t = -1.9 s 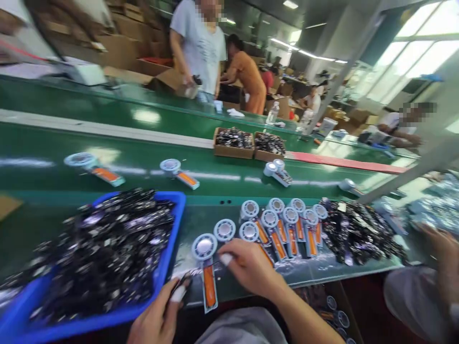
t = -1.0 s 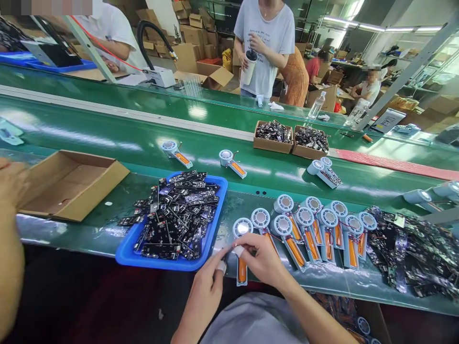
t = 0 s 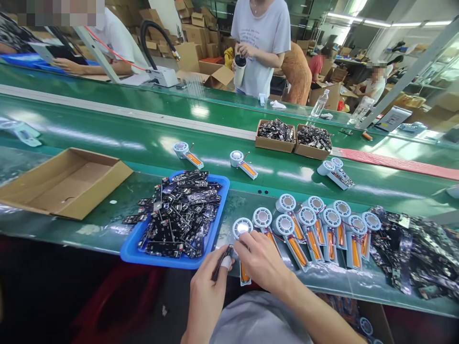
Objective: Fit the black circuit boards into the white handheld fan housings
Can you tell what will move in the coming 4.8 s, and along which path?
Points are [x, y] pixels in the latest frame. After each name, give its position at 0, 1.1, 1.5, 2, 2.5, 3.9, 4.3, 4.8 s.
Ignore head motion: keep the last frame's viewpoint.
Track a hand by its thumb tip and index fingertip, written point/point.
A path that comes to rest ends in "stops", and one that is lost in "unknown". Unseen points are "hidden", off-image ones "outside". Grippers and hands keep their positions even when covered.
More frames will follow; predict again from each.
black circuit board: [222, 261] [224, 256] [222, 258] [225, 257] [228, 256] [224, 256] [224, 255] [250, 261]
right hand: [237, 248]/[238, 254] [235, 250]/[230, 252] [258, 258]/[243, 262] unknown

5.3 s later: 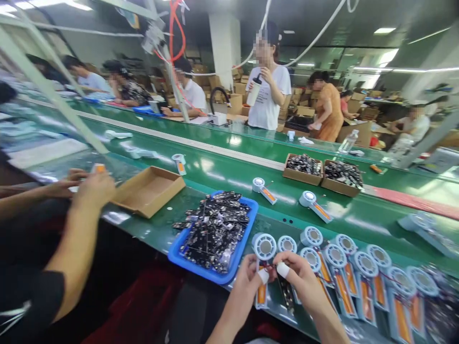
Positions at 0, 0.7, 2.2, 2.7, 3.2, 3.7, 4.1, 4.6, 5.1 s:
white handheld fan housing: [263, 265] [260, 263] [255, 258] [260, 256] [264, 254] [256, 257] [257, 252] [258, 250] [258, 246]
black circuit board: [285, 290] [286, 261] hidden hidden hidden hidden [269, 259] [263, 263] [257, 261]
left hand: [269, 267]/[266, 259] [260, 265]/[259, 252] [252, 261]/[247, 251] unknown
right hand: [277, 266]/[274, 269] [275, 264]/[276, 255] unknown

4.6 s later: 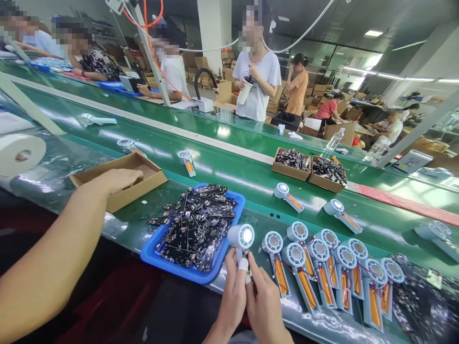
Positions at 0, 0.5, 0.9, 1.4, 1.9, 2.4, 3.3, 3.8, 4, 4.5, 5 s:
white handheld fan housing: [276, 257] [276, 257] [276, 257] [276, 257] [274, 252] [273, 262] [267, 262] [263, 268] stops
black circuit board: [247, 265] [244, 263] [248, 253] [235, 251] stops
black circuit board: hidden hidden hidden [193, 221] [253, 271] [238, 267] [249, 276] [253, 277] [252, 277] [252, 279] [247, 276]
left hand: [243, 257]/[239, 248] [243, 254]/[245, 248] [224, 248]/[234, 250] [195, 223]/[194, 230] [256, 261]/[257, 262] [243, 266]/[247, 269] [253, 280]/[255, 288] [248, 285]/[256, 279] [247, 288]/[256, 278] [243, 284]/[254, 278] [242, 280]/[252, 274]
right hand: [251, 276]/[247, 251] [251, 281]/[250, 251] [253, 272]/[256, 249] [252, 286]/[252, 253] [278, 261]/[272, 255] [275, 271]/[265, 266] [266, 276]/[255, 274] [263, 274]/[257, 280] [262, 275]/[256, 279] [263, 276]/[252, 270] [270, 273]/[259, 261]

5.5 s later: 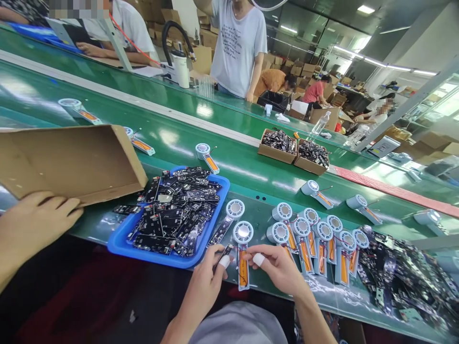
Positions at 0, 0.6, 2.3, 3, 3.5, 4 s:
left hand: [225, 257]/[227, 252] [228, 257]/[234, 255] [223, 258]/[222, 246] [209, 270]/[235, 255] [225, 260]/[228, 246] [225, 260]/[231, 250]
right hand: [251, 256]/[242, 256] [244, 249]/[236, 251] [254, 249]/[245, 242] [240, 249]/[238, 248] [236, 253]/[233, 253] [245, 254]/[233, 253]

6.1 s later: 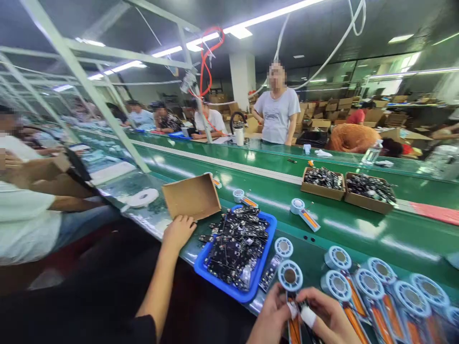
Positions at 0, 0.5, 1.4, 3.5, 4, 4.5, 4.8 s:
white handheld fan housing: [292, 295] [288, 285] [294, 292] [292, 267] [313, 274] [303, 268] [304, 269]
black circuit board: [270, 273] [270, 273] [270, 273] [270, 273] [270, 273] [276, 265] [276, 274]
black circuit board: [306, 322] [312, 295] [299, 301] [295, 277] [317, 289] [304, 281] [306, 285]
left hand: [204, 218]/[210, 219] [288, 286]/[283, 276] [290, 298]/[287, 280] [219, 212]/[219, 208] [292, 284]/[299, 277] [272, 278]/[278, 269] [268, 275]/[274, 265]
right hand: [301, 306]/[293, 301] [302, 296]/[301, 278] [294, 291]/[306, 330] unknown

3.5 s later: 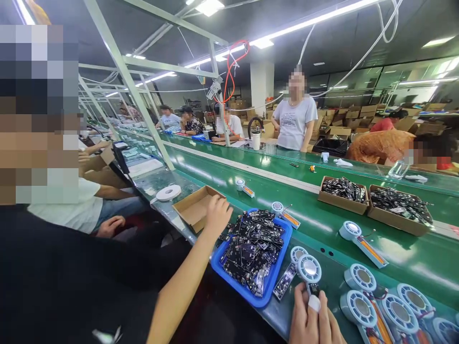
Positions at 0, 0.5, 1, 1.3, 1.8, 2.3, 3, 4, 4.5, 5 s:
white handheld fan housing: [291, 269] [291, 269] [295, 270] [294, 272] [298, 275] [298, 273] [298, 267] [320, 251] [349, 219] [358, 227]
white handheld fan housing: [311, 280] [336, 292] [323, 283] [325, 284] [323, 285] [317, 279] [314, 267] [332, 245] [359, 214] [368, 223]
black circuit board: [285, 282] [285, 282] [292, 276] [292, 285] [304, 294] [303, 292] [300, 277] [331, 266] [357, 227] [364, 234]
black circuit board: [313, 291] [337, 309] [322, 297] [324, 303] [321, 297] [318, 293] [314, 275] [340, 256] [355, 248] [369, 240]
left hand: [238, 214]/[238, 210] [309, 299]/[317, 292] [287, 288]/[293, 280] [282, 284]/[289, 276] [293, 294]/[299, 285] [294, 293]/[300, 286] [296, 288]/[302, 283] [299, 295]/[304, 284] unknown

